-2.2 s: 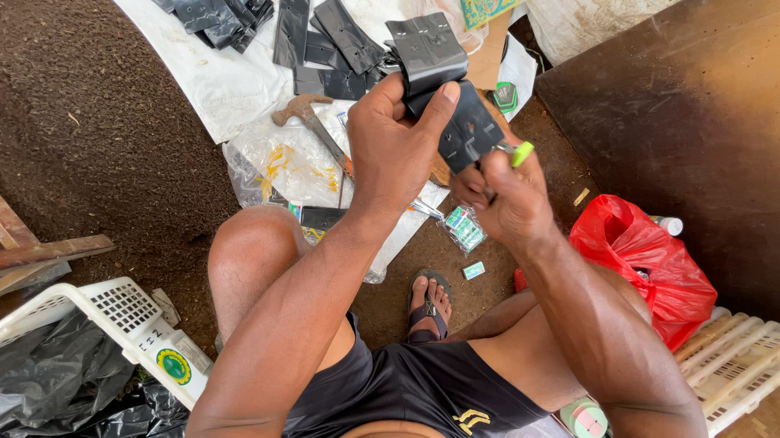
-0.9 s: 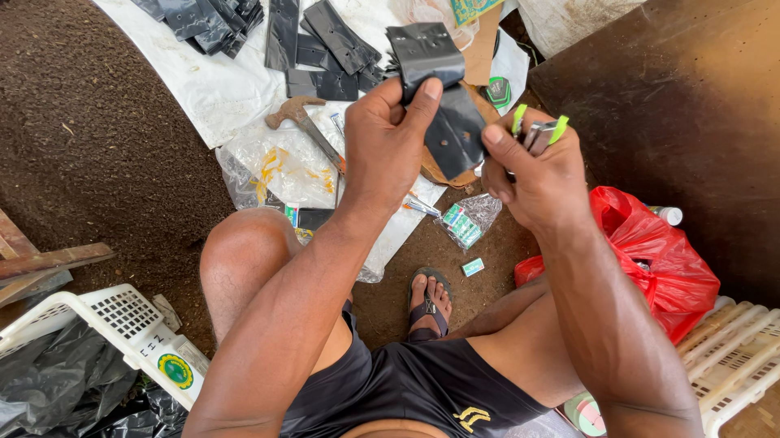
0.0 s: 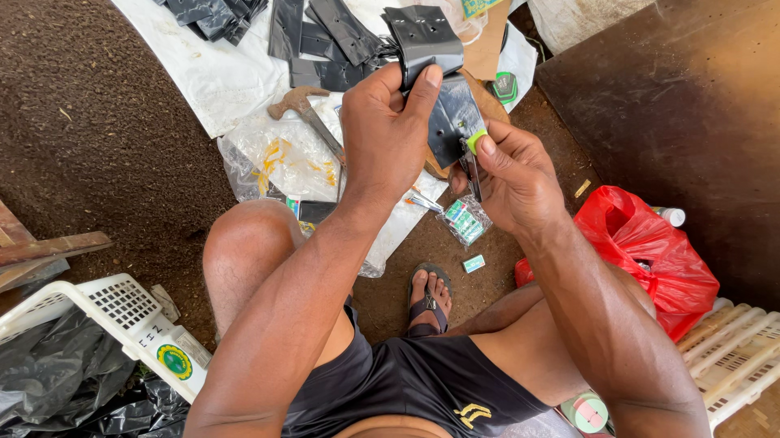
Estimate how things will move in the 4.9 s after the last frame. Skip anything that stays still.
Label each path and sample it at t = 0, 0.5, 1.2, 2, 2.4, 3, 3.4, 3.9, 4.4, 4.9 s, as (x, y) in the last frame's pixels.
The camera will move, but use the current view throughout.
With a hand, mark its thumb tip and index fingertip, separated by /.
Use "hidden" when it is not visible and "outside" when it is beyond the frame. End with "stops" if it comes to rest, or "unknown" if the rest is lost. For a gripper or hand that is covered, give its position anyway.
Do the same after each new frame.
stack of black plastic polybags: (436, 79) (438, 80) (438, 83) (436, 79) (438, 80) (459, 94) (457, 88) (432, 68) (431, 78) (437, 85)
metal stapler with lime green tips: (473, 158) (471, 159) (487, 151) (473, 163) (458, 167) (532, 147) (540, 133) (511, 140) (471, 166) (469, 163)
left hand: (436, 69)/(441, 84) (436, 71)/(443, 83) (434, 71)/(443, 83) (428, 65)/(436, 93) (433, 72)/(442, 89) (445, 100)/(455, 105) (446, 86)/(460, 101) (421, 61)/(433, 64) (425, 63)/(431, 76) (432, 72)/(438, 89)
right hand: (485, 139)/(456, 130) (480, 141)/(455, 126) (501, 129)/(477, 124) (486, 146)/(458, 138) (467, 150)/(448, 150) (481, 142)/(476, 123) (478, 134)/(495, 128) (525, 128)/(494, 114) (487, 143)/(449, 133) (479, 145)/(451, 135)

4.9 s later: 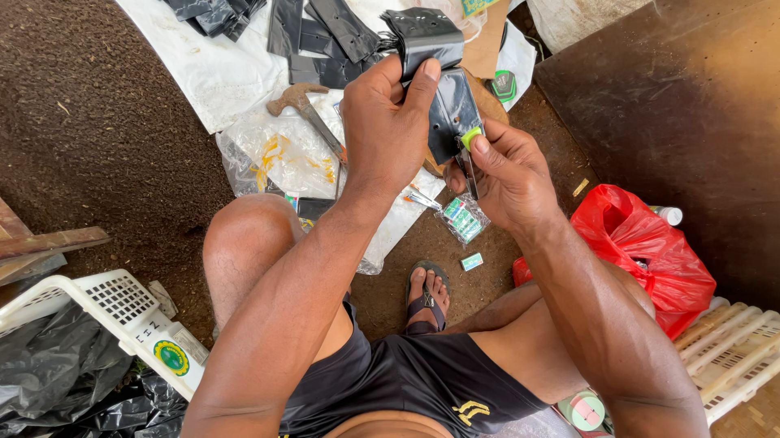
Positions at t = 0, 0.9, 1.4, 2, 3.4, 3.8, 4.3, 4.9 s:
stack of black plastic polybags: (438, 78) (438, 82) (441, 82) (441, 81) (437, 71) (436, 72) (437, 79) (405, 44)
metal stapler with lime green tips: (469, 156) (485, 151) (484, 151) (491, 150) (490, 129) (496, 155) (503, 147) (517, 132)
left hand: (432, 65)/(438, 82) (430, 63)/(438, 70) (436, 69)/(444, 70) (434, 67)/(445, 75) (467, 123)/(456, 79) (461, 119)/(452, 73) (468, 110)/(453, 64) (441, 90)/(414, 41)
right hand: (479, 138)/(451, 129) (497, 129)/(471, 124) (495, 133)/(478, 137) (508, 136)/(477, 124) (478, 138)/(495, 126) (473, 144)/(512, 112) (482, 143)/(513, 115) (503, 133)/(525, 106)

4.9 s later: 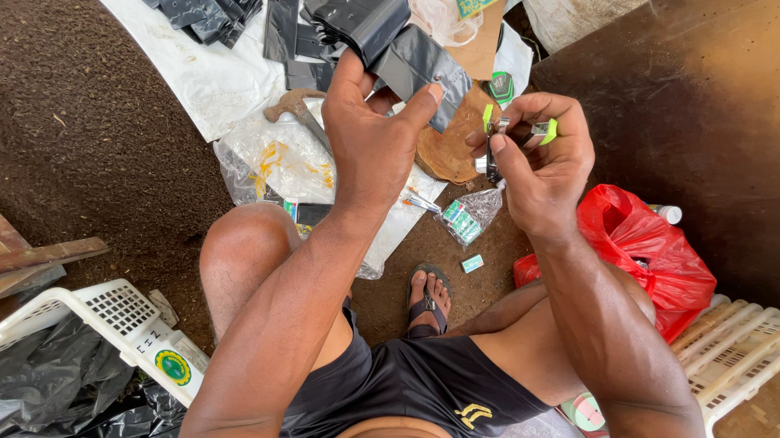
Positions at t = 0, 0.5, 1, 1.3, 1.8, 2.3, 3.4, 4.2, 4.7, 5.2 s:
stack of black plastic polybags: (396, 49) (419, 62) (407, 41) (392, 35) (379, 36) (366, 39) (404, 55) (445, 64) (447, 68) (447, 71)
metal stapler with lime green tips: (512, 134) (511, 133) (493, 126) (473, 121) (454, 108) (451, 105) (485, 132) (489, 153) stops
left hand: (434, 93)/(405, 45) (491, 149)/(447, 92) (476, 130)/(434, 92) (456, 110)/(413, 96) (441, 100)/(405, 80) (435, 96)/(401, 78) (436, 104)/(408, 38) (454, 132)/(444, 76) (459, 135)/(442, 88) (461, 135)/(442, 94)
right hand: (497, 135)/(520, 107) (498, 129)/(515, 97) (510, 151)/(502, 100) (478, 151)/(483, 111) (447, 139)/(455, 108) (433, 130)/(448, 106) (471, 146)/(485, 126) (507, 133)/(475, 117) (508, 129)/(481, 120) (503, 129)/(481, 122)

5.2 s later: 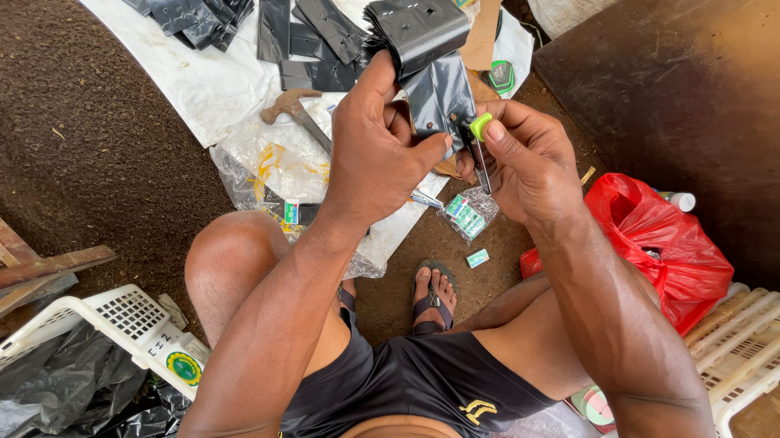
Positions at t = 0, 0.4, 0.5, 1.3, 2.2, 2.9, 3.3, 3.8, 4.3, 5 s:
stack of black plastic polybags: (430, 68) (433, 65) (428, 62) (446, 62) (414, 22) (427, 27) (364, 74) outside (363, 27) (363, 27)
metal stapler with lime green tips: (477, 147) (484, 144) (485, 146) (469, 161) (534, 129) (507, 100) (443, 64) outside (358, 64) (398, 35)
stack of black plastic polybags: hidden hidden hidden hidden hidden (390, 75) (390, 75) (390, 75) (391, 61) (325, 41)
left hand: (448, 134)/(426, 93) (453, 111)/(438, 80) (440, 105)/(433, 63) (450, 110)/(445, 58) (419, 97)/(445, 60) (434, 58)/(449, 45) (478, 84)/(453, 68) (435, 34)/(447, 54) (426, 34)/(432, 50) (310, 68)/(308, 33)
right hand: (494, 126)/(471, 119) (502, 123)/(476, 114) (505, 125)/(473, 114) (486, 139)/(459, 134) (573, 89)/(506, 81) (481, 95)/(476, 95) (421, 72)/(423, 64) outside (356, 88)/(363, 69) (364, 72)/(359, 65)

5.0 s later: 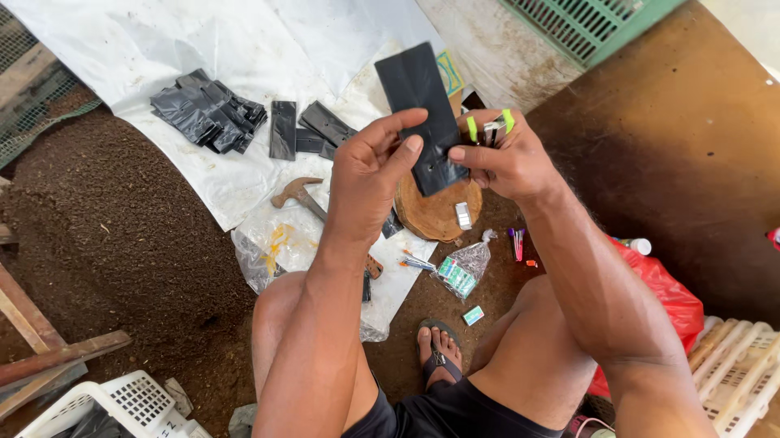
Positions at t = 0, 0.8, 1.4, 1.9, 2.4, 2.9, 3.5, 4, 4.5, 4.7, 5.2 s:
metal stapler with lime green tips: (490, 129) (556, 183) (571, 191) (583, 201) (591, 192) (585, 191) (579, 198) (592, 192) (602, 197) (589, 192) (577, 193)
stack of black plastic polybags: (422, 118) (461, 150) (505, 152) (529, 141) (528, 171) (522, 174) (527, 167) (527, 176) stops
left hand: (418, 144)/(421, 117) (465, 166)/(468, 133) (500, 215)/(513, 139) (525, 202)/(533, 135) (530, 209)/(530, 138) (521, 182)/(524, 173) (519, 184)/(522, 160) (527, 179)/(525, 173) (525, 181)/(512, 148) (526, 178)/(513, 153) (520, 181)/(514, 158)
right hand: (454, 151)/(449, 144) (507, 184)/(516, 174) (519, 191)/(535, 184) (529, 212)/(553, 181) (548, 193)/(562, 188) (526, 217)/(560, 180) (525, 212)/(561, 173) (548, 178)/(574, 175) (572, 172)/(576, 165) (539, 196)/(557, 178) (524, 212)/(559, 179)

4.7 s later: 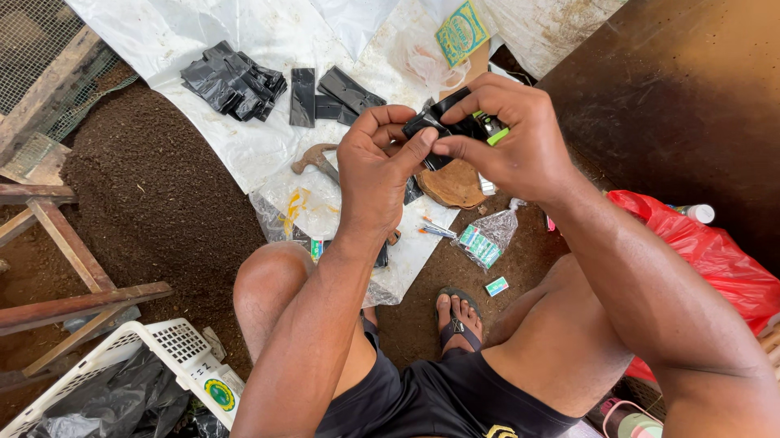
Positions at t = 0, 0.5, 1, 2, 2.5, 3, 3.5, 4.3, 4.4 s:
metal stapler with lime green tips: (490, 127) (481, 132) (505, 107) (485, 142) (507, 118) (498, 131) (490, 140) stops
left hand: (430, 132)/(415, 113) (430, 138)/(422, 118) stops
right hand: (443, 145)/(453, 122) (437, 165)/(459, 123) (464, 110)/(475, 105) (431, 162)/(454, 125) (457, 117)/(477, 118) (443, 140)/(460, 131) (438, 149)/(465, 130) (451, 141)/(460, 122) (446, 142)/(458, 126)

